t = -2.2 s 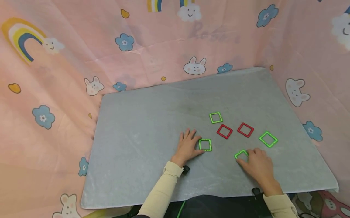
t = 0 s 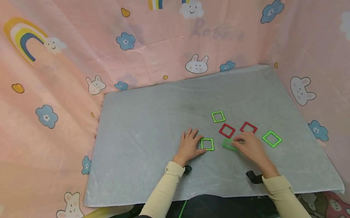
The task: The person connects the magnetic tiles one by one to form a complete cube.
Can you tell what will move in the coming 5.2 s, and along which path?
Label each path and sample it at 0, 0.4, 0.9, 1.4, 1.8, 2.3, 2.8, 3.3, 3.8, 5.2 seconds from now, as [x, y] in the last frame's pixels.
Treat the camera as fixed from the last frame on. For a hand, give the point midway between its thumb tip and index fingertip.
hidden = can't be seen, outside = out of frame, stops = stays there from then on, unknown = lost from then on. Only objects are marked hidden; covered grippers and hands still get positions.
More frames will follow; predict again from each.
green square magnetic tile: [230, 145] [213, 136] [208, 136] [210, 135] [208, 135] stops
right hand: [236, 142] [219, 134] [213, 134] [217, 134] [214, 134] [215, 135] [214, 135] [213, 135] [214, 135] [280, 134]

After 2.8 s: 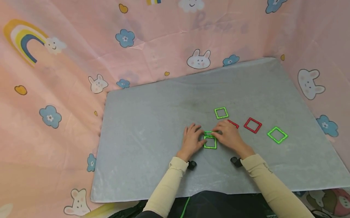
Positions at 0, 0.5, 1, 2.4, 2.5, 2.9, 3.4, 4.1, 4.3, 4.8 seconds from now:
green square magnetic tile: [278, 135] [278, 135] [278, 135] [277, 135] [276, 135] [271, 135] [267, 135] [230, 138] [223, 139] [218, 141]
right hand: [216, 133] [216, 133] [216, 133] [286, 131] [285, 131] [281, 131] [275, 131] [237, 136] [229, 137] [223, 137]

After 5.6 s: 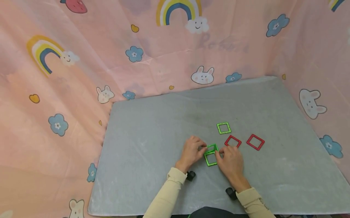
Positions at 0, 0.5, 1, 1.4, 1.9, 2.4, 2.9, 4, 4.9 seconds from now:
green square magnetic tile: [212, 159] [211, 159] [211, 154] [211, 155] [211, 155] [213, 156] [211, 154] [211, 152] [208, 148]
green square magnetic tile: [211, 149] [210, 149] [209, 147] [209, 147] [207, 150] [207, 153] [204, 152] [205, 152] [203, 149]
green square magnetic tile: [218, 153] [217, 153] [216, 149] [216, 150] [215, 147] [213, 147] [209, 146] [208, 145] [205, 141]
left hand: [211, 147] [210, 147] [210, 147] [209, 146] [210, 142] [210, 143] [209, 143] [209, 142] [206, 140]
right hand: [223, 152] [223, 152] [221, 148] [221, 148] [219, 146] [216, 145] [211, 144] [234, 135] [233, 132]

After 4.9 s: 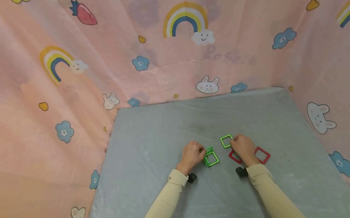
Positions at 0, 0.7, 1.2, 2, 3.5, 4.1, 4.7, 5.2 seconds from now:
green square magnetic tile: [227, 141] [223, 144] [216, 147] [214, 150] [214, 149] [212, 147] stops
right hand: [238, 143] [230, 142] [222, 147] [219, 149] [220, 149] [218, 146] [219, 145] [246, 153]

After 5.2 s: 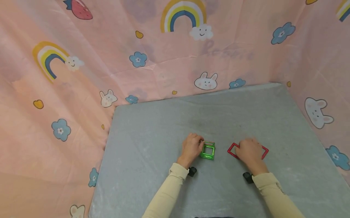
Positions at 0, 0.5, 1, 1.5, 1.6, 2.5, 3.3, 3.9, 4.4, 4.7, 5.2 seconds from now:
red square magnetic tile: [236, 151] [233, 152] [230, 151] [222, 144] [221, 144] [215, 146] stops
right hand: [245, 149] [245, 151] [238, 148] [230, 143] [229, 143] [222, 146] [221, 147] [221, 147] [238, 144] [262, 146] [269, 149]

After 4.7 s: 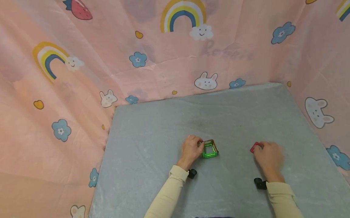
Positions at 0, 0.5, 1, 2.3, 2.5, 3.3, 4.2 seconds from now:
red square magnetic tile: [258, 150] [259, 151] [248, 147] [209, 146] stops
right hand: [262, 146] [269, 149] [259, 148] [220, 146] stops

